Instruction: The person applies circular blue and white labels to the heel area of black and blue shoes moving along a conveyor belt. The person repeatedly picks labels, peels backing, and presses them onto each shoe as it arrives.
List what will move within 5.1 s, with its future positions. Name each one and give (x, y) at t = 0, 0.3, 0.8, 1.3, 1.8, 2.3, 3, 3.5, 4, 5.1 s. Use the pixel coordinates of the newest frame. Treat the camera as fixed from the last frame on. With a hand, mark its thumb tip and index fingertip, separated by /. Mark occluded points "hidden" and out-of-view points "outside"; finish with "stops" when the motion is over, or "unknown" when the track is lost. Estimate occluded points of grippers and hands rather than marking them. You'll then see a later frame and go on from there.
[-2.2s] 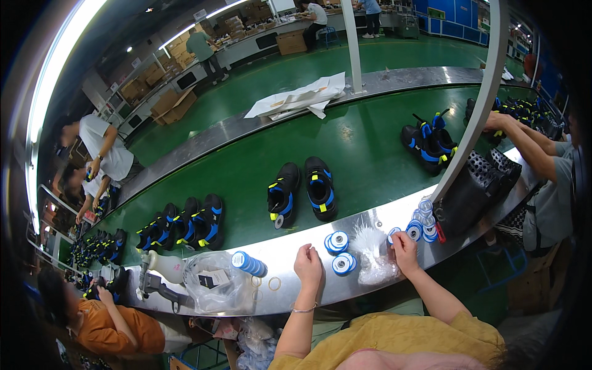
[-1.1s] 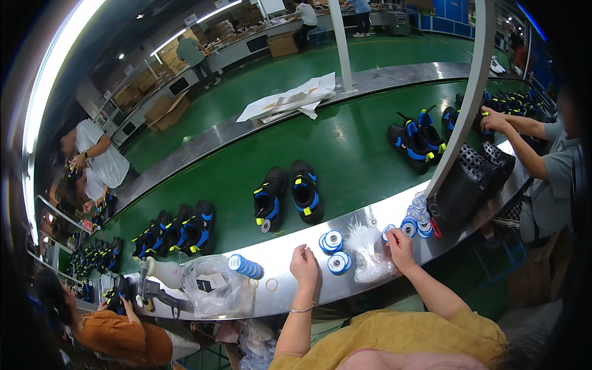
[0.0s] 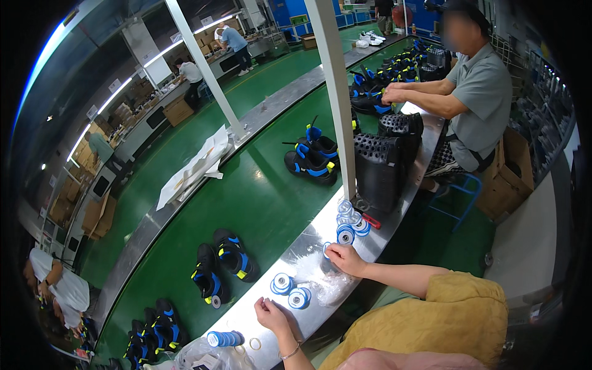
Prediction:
black and blue shoe: (310, 166) (310, 166) (310, 166) (310, 166) (310, 166) (310, 166) (310, 166) (294, 173) (290, 184) (270, 194)
round blue and white label: (328, 249) (328, 248) (329, 249) (329, 249) (330, 248) (330, 249) (326, 228) (341, 215) (320, 216) (299, 219)
left hand: (266, 300)/(263, 298) (266, 300)/(263, 298) (266, 299)/(264, 298) (267, 300)/(264, 298) (268, 299)/(265, 297) (267, 300)/(265, 298) (257, 254)/(255, 250) (308, 189)/(304, 177) (285, 214)/(281, 209) (282, 219)/(284, 220)
right hand: (328, 253)/(328, 254) (327, 253)/(327, 253) (328, 253)/(329, 254) (328, 253)/(329, 253) (330, 252)/(330, 253) (330, 252)/(331, 253) (328, 234)/(325, 235) (340, 220)/(336, 221) (320, 211)/(321, 211) (297, 212)/(296, 209)

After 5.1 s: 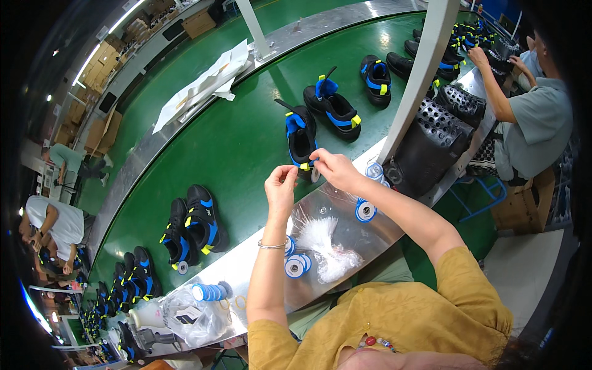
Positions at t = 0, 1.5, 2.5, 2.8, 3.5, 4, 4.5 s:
round blue and white label: (315, 173) (304, 178) (294, 184) (292, 185) (287, 189) (282, 191) (281, 195)
left hand: (295, 168)/(297, 168) (282, 170)/(284, 170) (286, 172)/(288, 173) (278, 177)/(280, 171) (278, 181)/(277, 167) (277, 185)/(274, 169) (274, 188)/(270, 170)
right hand: (315, 163)/(315, 159) (309, 171)/(311, 171) (287, 165)/(287, 166) (288, 167)/(287, 170) (282, 174)/(283, 177) (281, 176)/(281, 179) (276, 182)/(278, 183)

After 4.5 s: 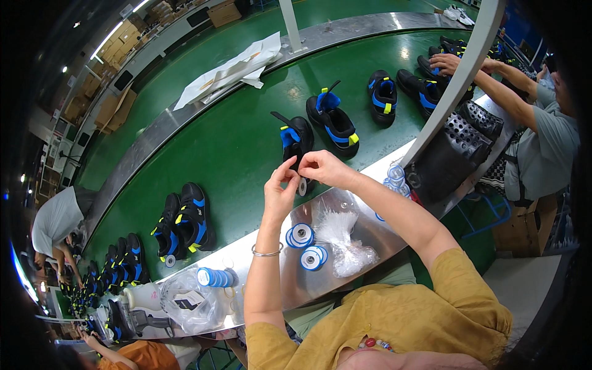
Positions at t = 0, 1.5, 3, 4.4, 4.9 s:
black and blue shoe: (297, 142) (291, 163) (273, 174) (279, 166) (274, 167)
round blue and white label: (302, 186) (300, 199) (300, 199) hidden hidden
left hand: (298, 178)/(296, 158) (274, 158)/(282, 144) (279, 169)/(281, 157) (287, 175)/(273, 156) (289, 184)/(276, 161)
right hand: (301, 171)/(302, 173) (302, 147)/(297, 130) (295, 168)/(290, 162) (306, 157)/(299, 150) (297, 161)/(290, 154)

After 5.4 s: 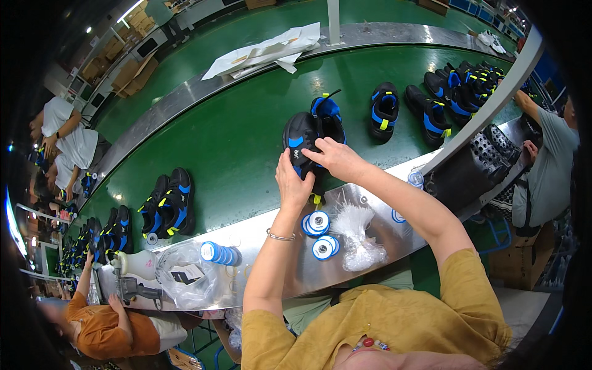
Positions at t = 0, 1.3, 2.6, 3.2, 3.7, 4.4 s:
black and blue shoe: (302, 150) (268, 153) stops
black and blue shoe: (329, 122) (313, 152) (315, 156) (313, 158) (308, 158) (303, 157)
left hand: (308, 172)/(287, 149) (302, 146)/(283, 135) (293, 148)/(294, 143) (293, 145)/(292, 146) (292, 156)/(292, 144) (290, 161)/(294, 154)
right hand: (323, 161)/(308, 149) (321, 144)/(328, 130) (319, 147)/(302, 143) (320, 155)/(315, 160) (303, 153)/(301, 147) (314, 131)/(311, 128)

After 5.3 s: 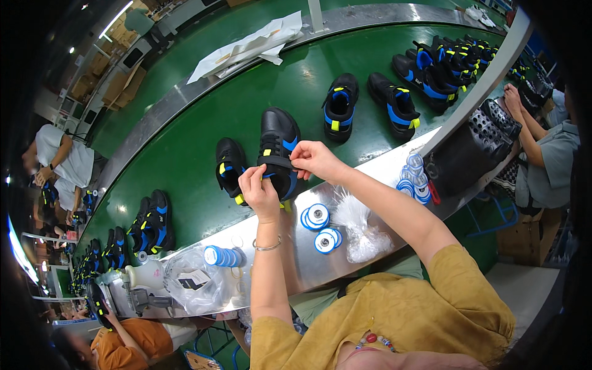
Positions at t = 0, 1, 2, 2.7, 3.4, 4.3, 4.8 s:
black and blue shoe: (279, 153) (289, 168) (264, 213) stops
thin clear plastic tag fastener: hidden hidden hidden (327, 174) (338, 164) (326, 189) (315, 196)
left hand: (264, 176)/(264, 167) (271, 160)/(260, 148) (372, 228)/(371, 216) (372, 228)/(369, 216) (317, 211)/(308, 198) (312, 205)/(308, 201) (309, 207)/(306, 206)
right hand: (293, 162)/(293, 161) (351, 177)/(350, 177) (329, 182)/(337, 181) (322, 169)/(326, 169) (339, 155)/(340, 159) (322, 203)/(324, 202) (315, 204)/(318, 204)

